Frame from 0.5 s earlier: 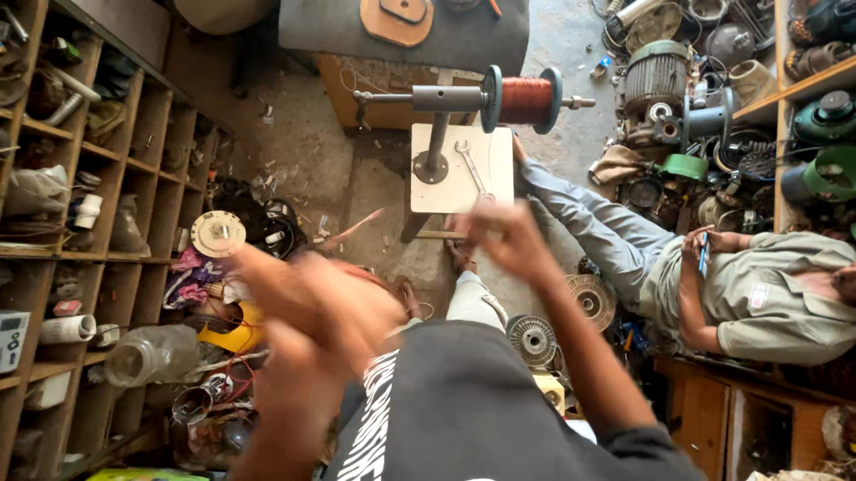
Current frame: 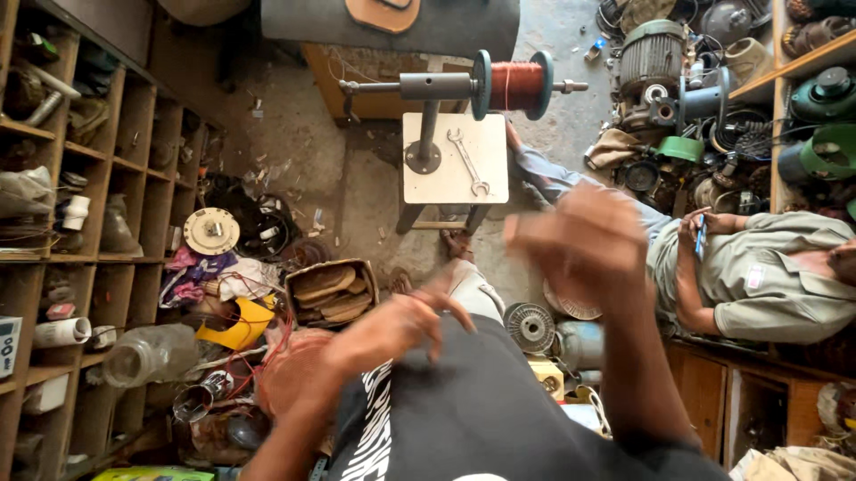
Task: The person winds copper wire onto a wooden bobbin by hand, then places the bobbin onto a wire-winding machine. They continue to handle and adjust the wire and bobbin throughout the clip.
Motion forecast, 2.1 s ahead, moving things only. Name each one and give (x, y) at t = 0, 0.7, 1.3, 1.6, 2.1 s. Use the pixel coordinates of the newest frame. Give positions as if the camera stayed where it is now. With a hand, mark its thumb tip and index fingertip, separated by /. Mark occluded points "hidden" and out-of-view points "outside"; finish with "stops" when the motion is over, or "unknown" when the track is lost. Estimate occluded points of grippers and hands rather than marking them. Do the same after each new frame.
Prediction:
thin copper wire: (448, 274) (385, 236) (330, 203) (476, 257) hidden
left hand: (439, 305)/(470, 312) (381, 275)/(400, 237) (285, 184)/(251, 127) (437, 286)/(471, 279) (271, 192)/(312, 131)
right hand: (520, 233)/(516, 228) (504, 280)/(490, 280) (439, 276)/(424, 265) (513, 241)/(505, 236) (457, 260)/(451, 232)

